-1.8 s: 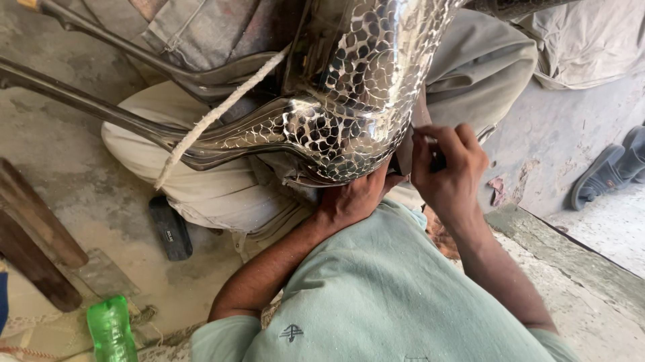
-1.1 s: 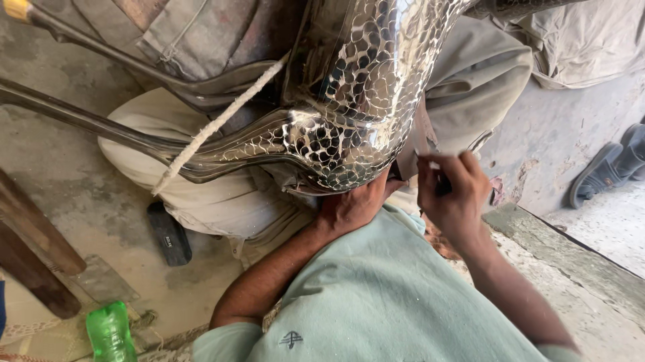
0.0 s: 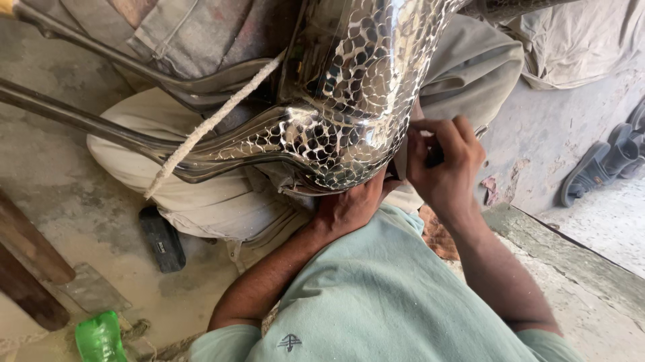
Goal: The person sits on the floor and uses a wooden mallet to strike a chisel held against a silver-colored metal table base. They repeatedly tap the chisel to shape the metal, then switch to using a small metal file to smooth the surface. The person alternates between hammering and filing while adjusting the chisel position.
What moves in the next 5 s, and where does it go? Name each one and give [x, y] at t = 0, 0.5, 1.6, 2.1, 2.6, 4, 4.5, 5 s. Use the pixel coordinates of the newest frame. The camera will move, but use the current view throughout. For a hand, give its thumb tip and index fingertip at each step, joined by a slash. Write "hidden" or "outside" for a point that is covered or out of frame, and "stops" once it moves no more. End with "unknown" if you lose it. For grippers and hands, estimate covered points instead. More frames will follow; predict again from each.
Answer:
small metal chisel: [426, 141] [427, 153] [426, 182] [432, 158] [430, 196] [431, 187] [430, 161] [426, 163]
left hand: [403, 180]/[391, 140] [402, 184]/[386, 144] [406, 182]/[389, 143] [402, 177]/[394, 138] [401, 186]/[382, 149] [400, 178]/[388, 152] [387, 173]/[389, 152] [394, 174]/[386, 146]
right hand: [418, 138]/[417, 133] [417, 152]/[419, 147] [418, 167]/[422, 163] [416, 143]/[421, 141] [416, 189]/[424, 173] [419, 168]/[417, 162] [418, 152]/[416, 149] [416, 152]/[413, 148]

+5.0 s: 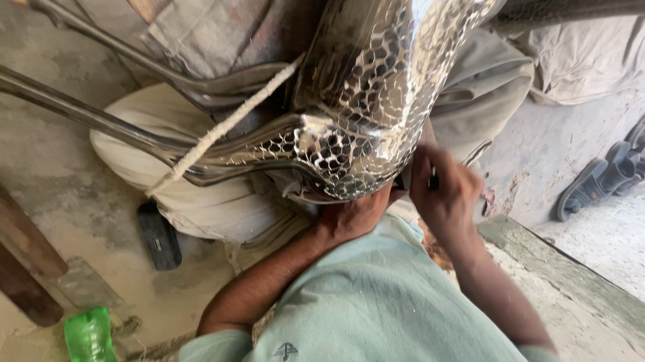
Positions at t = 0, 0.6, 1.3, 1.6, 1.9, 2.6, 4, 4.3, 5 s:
small metal chisel: [431, 173] [435, 200] [433, 197] [436, 172] [439, 160] [435, 194] [425, 211] [426, 212] [429, 186]
left hand: [399, 182]/[392, 153] [405, 183]/[401, 153] [414, 185]/[400, 147] [401, 178]/[396, 147] [402, 180]/[399, 147] [405, 182]/[401, 149] [400, 204]/[378, 176] [399, 204]/[376, 179] [402, 198]/[385, 168]
right hand: [422, 161]/[420, 157] [423, 169]/[421, 164] [424, 160]/[422, 159] [425, 152]/[423, 153] [423, 154]/[420, 153] [423, 169]/[420, 166] [418, 205]/[422, 192] [424, 207]/[425, 197] [425, 179]/[425, 175]

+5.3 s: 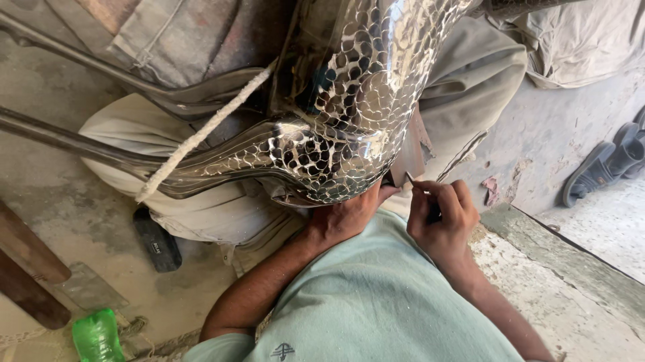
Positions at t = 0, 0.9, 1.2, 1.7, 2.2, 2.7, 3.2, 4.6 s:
small metal chisel: [423, 192] [427, 183] [425, 182] [428, 191] [427, 187] [426, 176] [421, 149] [384, 198]
left hand: [400, 190]/[380, 159] [399, 184]/[386, 152] [402, 188]/[383, 155] [403, 187]/[386, 152] [396, 182]/[386, 150] [402, 187]/[383, 150] [394, 188]/[376, 150] [386, 211]/[391, 189]
right hand: [419, 180]/[420, 176] [424, 171]/[424, 169] [423, 170]/[423, 167] [423, 176]/[423, 173] [424, 172]/[425, 169] [423, 166]/[423, 163] [416, 148]/[417, 147] [375, 201]/[381, 188]

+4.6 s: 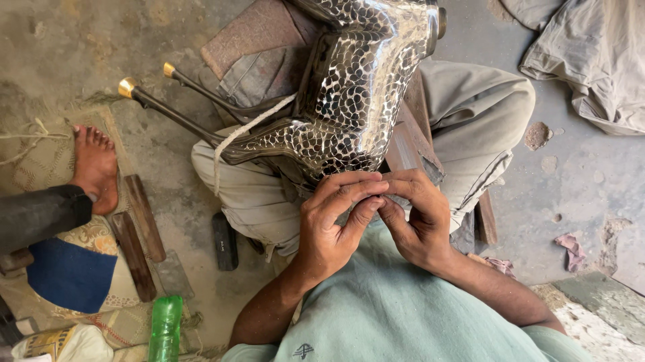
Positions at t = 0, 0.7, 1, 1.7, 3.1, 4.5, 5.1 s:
small metal chisel: [381, 193] [309, 217] [259, 220] [235, 167] [280, 141] hidden hidden
flat wooden mallet: [419, 116] [419, 116] [422, 128] [527, 94] [183, 57] [198, 72] [222, 66]
engraved silver metal deer figure: [358, 85] [358, 85] [358, 85] [358, 85] [358, 97] [373, 103] [367, 101]
left hand: [379, 200]/[380, 179] [308, 227]/[301, 209] [241, 222]/[243, 208] [255, 166]/[233, 157] [300, 134]/[281, 134] [308, 140]/[295, 142] [308, 140]/[286, 136]
right hand: [380, 202]/[381, 186] [453, 137]/[470, 111] [409, 130]/[410, 107] [509, 129]/[534, 102] [311, 19]/[262, 2] [284, 23]/[251, 12] [313, 33]/[281, 9]

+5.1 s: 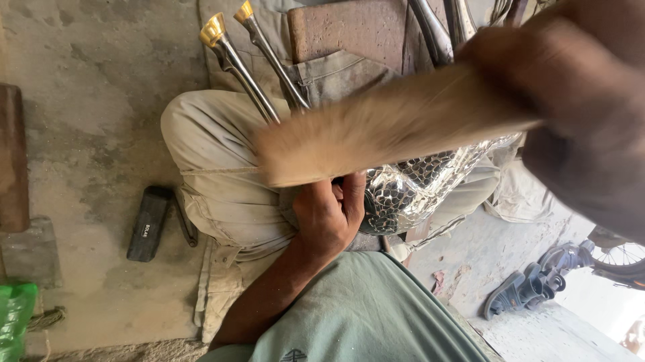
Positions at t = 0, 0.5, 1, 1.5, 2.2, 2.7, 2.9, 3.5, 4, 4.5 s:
flat wooden mallet: [443, 111] [457, 124] [455, 138] [458, 137] [450, 153] [455, 147] [446, 178] [462, 161] [466, 172] [434, 134]
engraved silver metal deer figure: [443, 161] [444, 167] [438, 182] [440, 164] [442, 137] [443, 132] [449, 122] [449, 127] [443, 128] [427, 190]
left hand: [361, 167]/[339, 152] [361, 177]/[344, 168] [360, 187]/[347, 174] [359, 184]/[342, 170] [362, 187]/[345, 172] [362, 186]/[351, 171] [358, 190]/[350, 175] [356, 196]/[357, 181] [351, 202]/[325, 178] [361, 194]/[342, 174]
right hand: [484, 101]/[478, 62] [486, 94]/[481, 61] [491, 114]/[484, 87] [498, 112]/[474, 82] [496, 118]/[485, 98] [499, 140]/[502, 96] [513, 148]/[499, 105] [497, 143]/[491, 121] [505, 145]/[504, 116] [493, 126]/[488, 97]

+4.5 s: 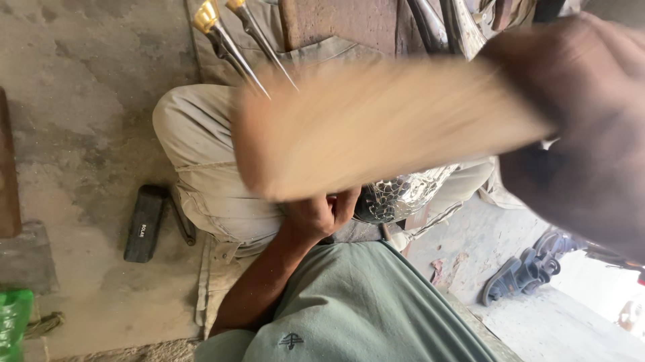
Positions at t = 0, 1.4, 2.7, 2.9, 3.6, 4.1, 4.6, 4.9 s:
flat wooden mallet: [428, 116] [448, 125] [420, 130] [413, 138] [423, 139] [400, 157] [382, 141] [388, 90]
engraved silver metal deer figure: [423, 176] [424, 171] [424, 165] [426, 163] [427, 168] [431, 167] [432, 164] [432, 152]
left hand: [357, 183]/[339, 163] [337, 164]/[317, 151] [340, 157]/[321, 145] [340, 159]/[324, 146] [339, 166]/[326, 156] [337, 167]/[327, 163] [342, 164]/[332, 158] [340, 162]/[331, 158]
right hand: [486, 105]/[481, 75] [487, 110]/[508, 67] [467, 124]/[470, 82] [464, 125]/[462, 77] [477, 122]/[449, 86] [445, 114]/[436, 69] [437, 98]/[432, 41] [484, 85]/[426, 41]

